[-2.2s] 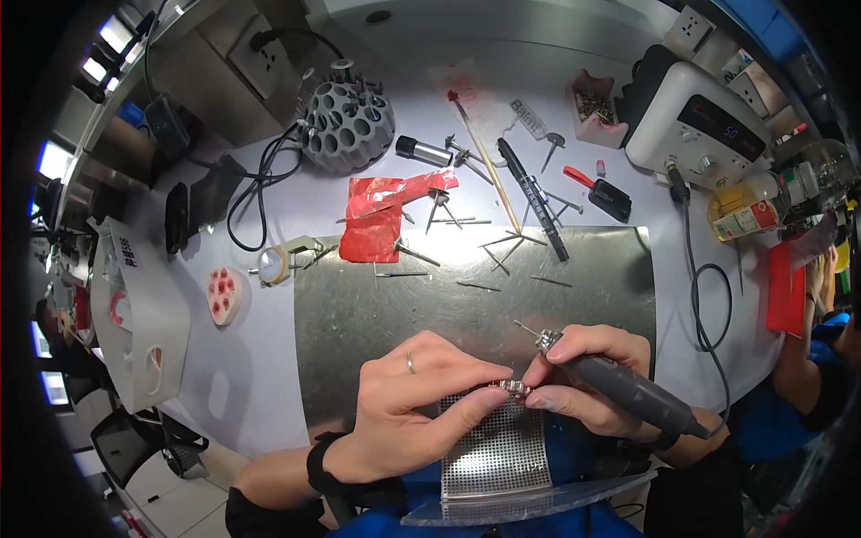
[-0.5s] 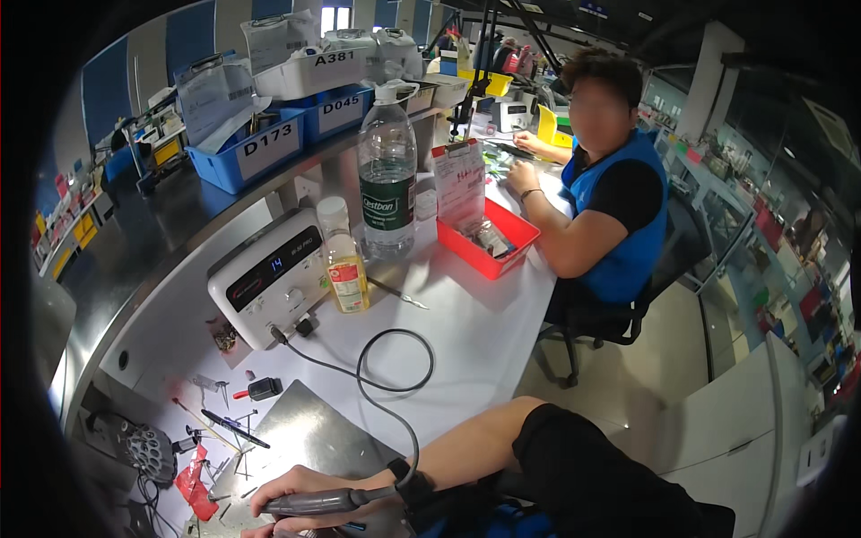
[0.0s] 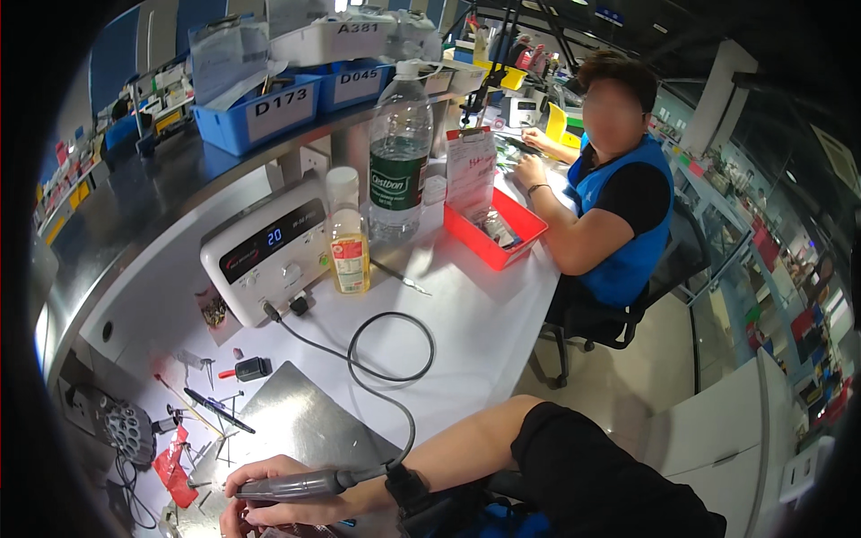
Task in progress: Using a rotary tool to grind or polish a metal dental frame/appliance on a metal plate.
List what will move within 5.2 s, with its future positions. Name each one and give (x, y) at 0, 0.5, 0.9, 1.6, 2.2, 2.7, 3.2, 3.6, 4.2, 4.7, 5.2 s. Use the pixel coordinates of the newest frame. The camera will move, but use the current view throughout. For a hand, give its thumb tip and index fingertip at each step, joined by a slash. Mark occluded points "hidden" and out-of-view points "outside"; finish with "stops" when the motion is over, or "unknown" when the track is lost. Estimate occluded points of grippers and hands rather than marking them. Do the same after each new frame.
dark gray rotary handpiece: (291, 487) (320, 492) (323, 453) (319, 457) (311, 440) (304, 429) (309, 435) (311, 441) (311, 440) (313, 449) (315, 453)
left hand: (281, 532)/(249, 508) outside/(276, 517) outside outside/(278, 536) outside/(269, 527) outside/(283, 530) outside outside stops
right hand: (257, 518)/(234, 499) (267, 520)/(258, 509) (265, 499)/(261, 501) (270, 514)/(267, 518) (251, 490)/(263, 501) (255, 492)/(267, 501) (263, 497)/(270, 508) (261, 493)/(257, 501) (253, 490)/(260, 501) (259, 502)/(264, 511) (261, 499)/(261, 505)

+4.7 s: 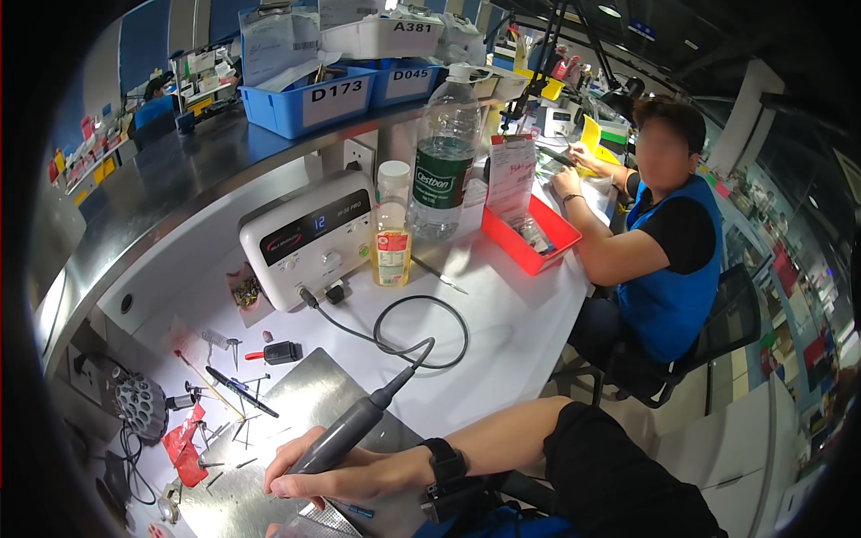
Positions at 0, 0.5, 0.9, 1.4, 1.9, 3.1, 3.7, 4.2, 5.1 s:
dark gray rotary handpiece: (340, 437) (342, 441) (339, 430) (351, 438) (323, 479) (317, 483) (320, 472) (325, 471) (328, 470)
left hand: outside/(303, 530) outside/(306, 532) outside/(300, 525) outside/(311, 532) outside/(317, 529) outside/(317, 537) stops
right hand: (279, 487)/(281, 497) (282, 485)/(278, 491) (286, 480)/(273, 483) (290, 489)/(280, 496) (321, 512)/(302, 511) (328, 519)/(323, 522) stops

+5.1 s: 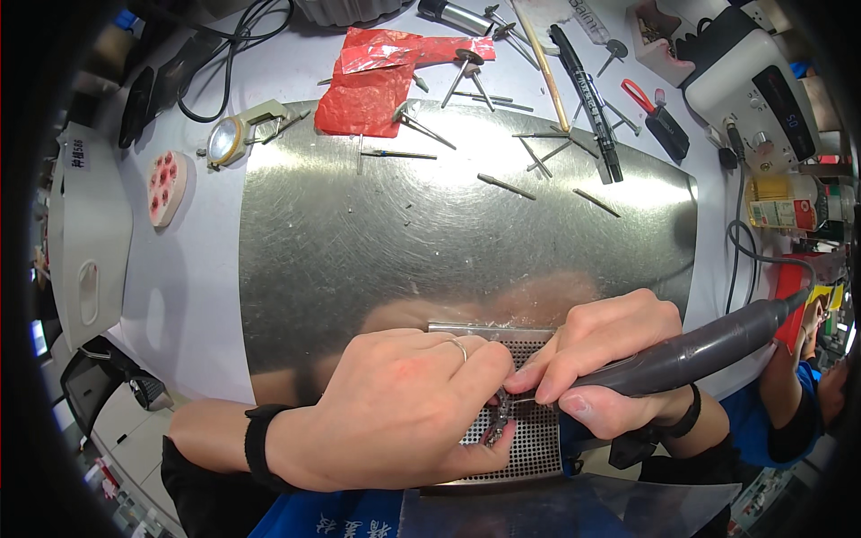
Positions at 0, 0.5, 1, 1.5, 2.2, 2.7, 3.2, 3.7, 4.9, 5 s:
dark gray rotary handpiece: (673, 363) (675, 361) (671, 364) (670, 365) (674, 369) (672, 362) (673, 361) (673, 366) (555, 334) (548, 338)
left hand: (505, 424)/(493, 389) (504, 423)/(487, 389) (504, 422)/(483, 389) (505, 422)/(487, 390) (523, 437)/(504, 392) (521, 434)/(502, 393) (521, 434)/(509, 392) (517, 436)/(502, 396) (431, 317)/(424, 274) (432, 320)/(425, 276)
right hand: (567, 404)/(544, 394) (554, 402)/(542, 389) (563, 406)/(543, 392) (552, 406)/(540, 392) (599, 403)/(569, 381) (578, 407)/(556, 389) (575, 406)/(553, 394) (568, 416)/(549, 397) (498, 346)/(497, 288) (490, 343)/(489, 294)

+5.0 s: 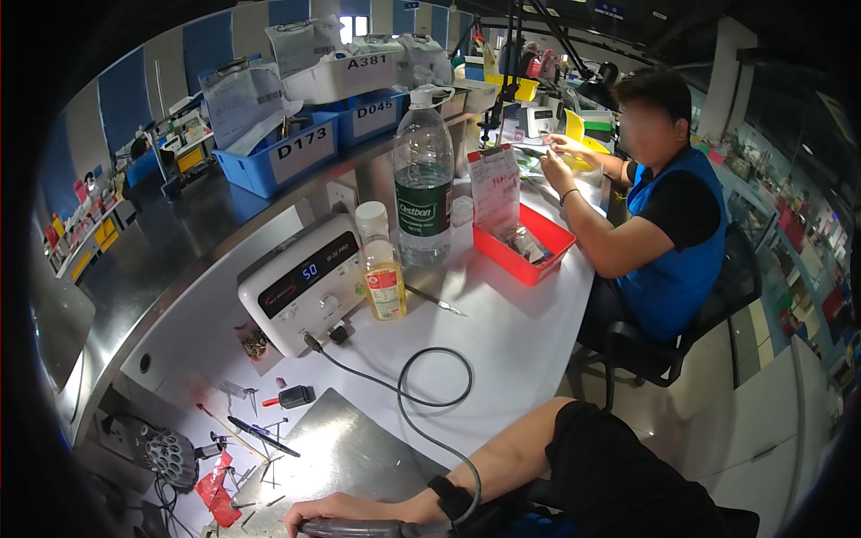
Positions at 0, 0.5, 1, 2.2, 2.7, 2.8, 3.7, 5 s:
left hand: outside outside outside/(329, 537) outside outside outside outside outside

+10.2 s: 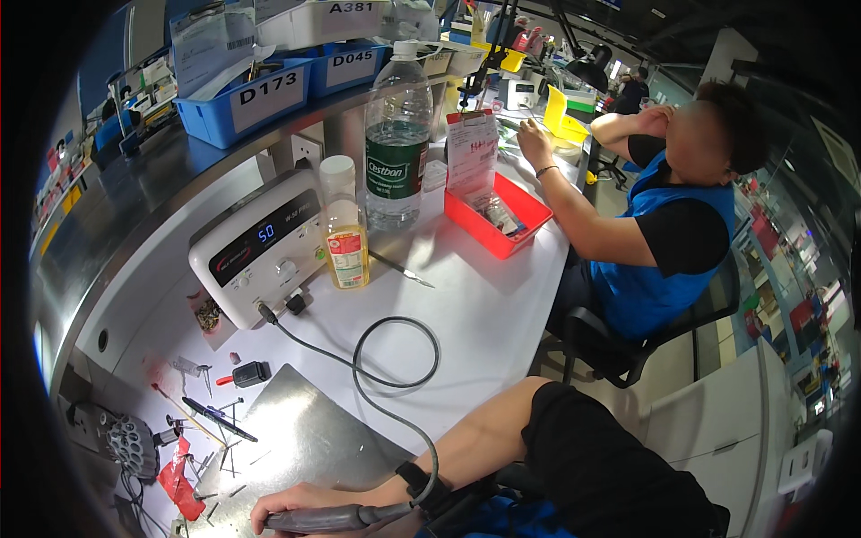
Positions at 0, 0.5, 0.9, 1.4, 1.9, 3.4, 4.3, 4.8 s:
dark gray rotary handpiece: (318, 519) (318, 519) (318, 519) (318, 519) (320, 517) (312, 491) (311, 510) (311, 511)

